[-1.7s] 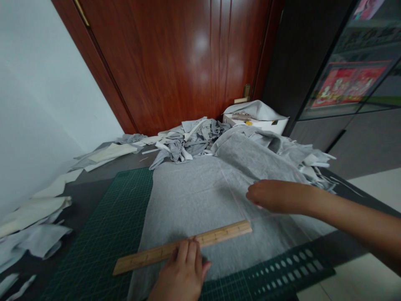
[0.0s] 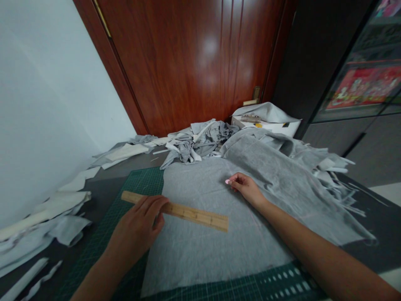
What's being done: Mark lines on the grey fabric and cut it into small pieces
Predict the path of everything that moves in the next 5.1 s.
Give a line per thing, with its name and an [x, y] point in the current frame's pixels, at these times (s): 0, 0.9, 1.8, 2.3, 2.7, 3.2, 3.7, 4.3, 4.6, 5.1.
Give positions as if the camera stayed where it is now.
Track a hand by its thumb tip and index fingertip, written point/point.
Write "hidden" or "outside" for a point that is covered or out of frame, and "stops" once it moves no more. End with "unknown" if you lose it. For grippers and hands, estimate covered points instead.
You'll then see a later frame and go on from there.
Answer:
wooden ruler: [174, 210] [166, 216] [164, 219] [163, 219] [161, 220] stops
pink tailor's chalk: [227, 181] [227, 183] [227, 183] [227, 183] [227, 183] [226, 183] [227, 183] [227, 184] [227, 183] [238, 171]
left hand: [160, 212]/[168, 201] [164, 206]/[173, 207] [157, 205]/[170, 202] [169, 207]/[171, 192] [165, 207]/[167, 193] [164, 208]/[169, 192] [163, 206]/[169, 193] [165, 207]/[169, 193] [165, 207]/[169, 193] [162, 204]/[169, 193]
right hand: [226, 181]/[230, 183] [226, 183]/[230, 185] [226, 183]/[230, 185] [226, 183]/[229, 185] [226, 184]/[229, 185] [226, 183]/[229, 186] [227, 183]/[229, 186] [226, 183]/[229, 185] [227, 184]/[229, 186] [239, 171]/[240, 172]

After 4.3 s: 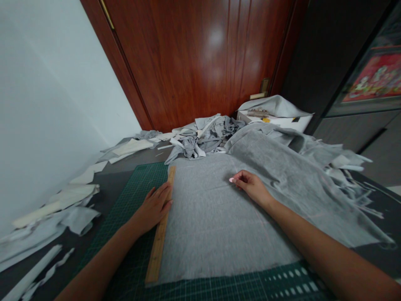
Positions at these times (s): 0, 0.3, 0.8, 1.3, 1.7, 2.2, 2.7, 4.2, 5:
pink tailor's chalk: [231, 180] [231, 179] [243, 167] [255, 164] stops
right hand: [231, 179]/[234, 182] [231, 180]/[234, 182] [244, 167]/[246, 168] [254, 164]/[255, 163] [252, 165]/[253, 164] stops

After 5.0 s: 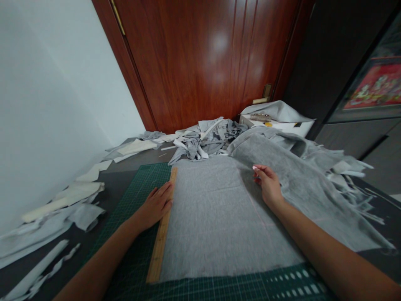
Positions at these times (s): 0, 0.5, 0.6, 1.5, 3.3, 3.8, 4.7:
pink tailor's chalk: [254, 168] [251, 169] [249, 168] [177, 167] hidden [178, 177] [176, 187]
left hand: [170, 200]/[175, 187] [169, 195]/[174, 186] [168, 195]/[174, 185] [171, 193]/[176, 183] stops
right hand: [254, 167]/[254, 167] [251, 168]/[251, 168] [249, 168]/[249, 167] [178, 166]/[178, 167] unknown

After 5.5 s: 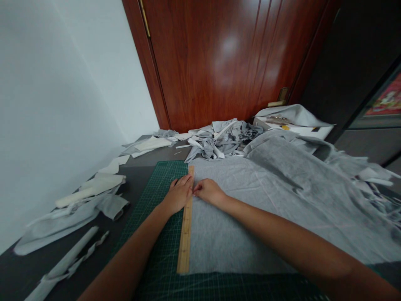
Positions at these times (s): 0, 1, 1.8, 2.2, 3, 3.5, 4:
pink tailor's chalk: [194, 193] [194, 208] [198, 201] [200, 200] [196, 196] stops
right hand: [195, 194]/[193, 194] [194, 209]/[191, 208] [198, 202]/[195, 202] [200, 200]/[198, 202] [196, 197]/[193, 197] stops

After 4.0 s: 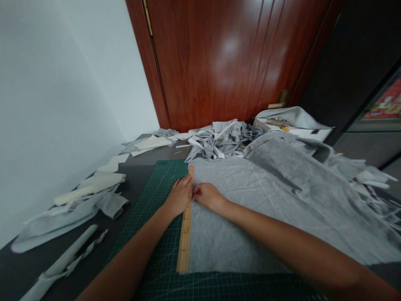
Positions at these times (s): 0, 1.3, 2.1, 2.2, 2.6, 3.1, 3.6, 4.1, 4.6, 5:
wooden ruler: [187, 211] [188, 211] [188, 210] [188, 210] [188, 211] [190, 211] [189, 210] [173, 209] [171, 209] [218, 168]
pink tailor's chalk: [194, 196] [193, 216] [193, 229] [192, 230] [222, 300] [203, 219] [204, 198] [204, 197] [204, 197] [212, 187]
right hand: [196, 197]/[192, 198] [195, 215]/[192, 215] [195, 229]/[190, 230] [194, 231]/[190, 233] [223, 299]/outside [202, 222]/[203, 221] [203, 199]/[203, 200] [203, 197]/[203, 199] [203, 196]/[204, 198] [213, 184]/[211, 185]

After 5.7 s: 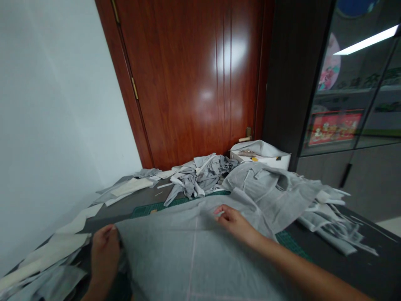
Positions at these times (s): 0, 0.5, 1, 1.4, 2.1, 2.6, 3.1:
grey fabric sheet: [197, 249] [211, 235] [222, 229] [234, 232] [247, 155] [253, 161] [253, 161]
right hand: [216, 220]/[214, 218] [232, 230]/[228, 231] [241, 217]/[239, 221] [238, 227]/[230, 227] [236, 216]/[234, 215] [238, 223]/[234, 222] [236, 226]/[232, 217]

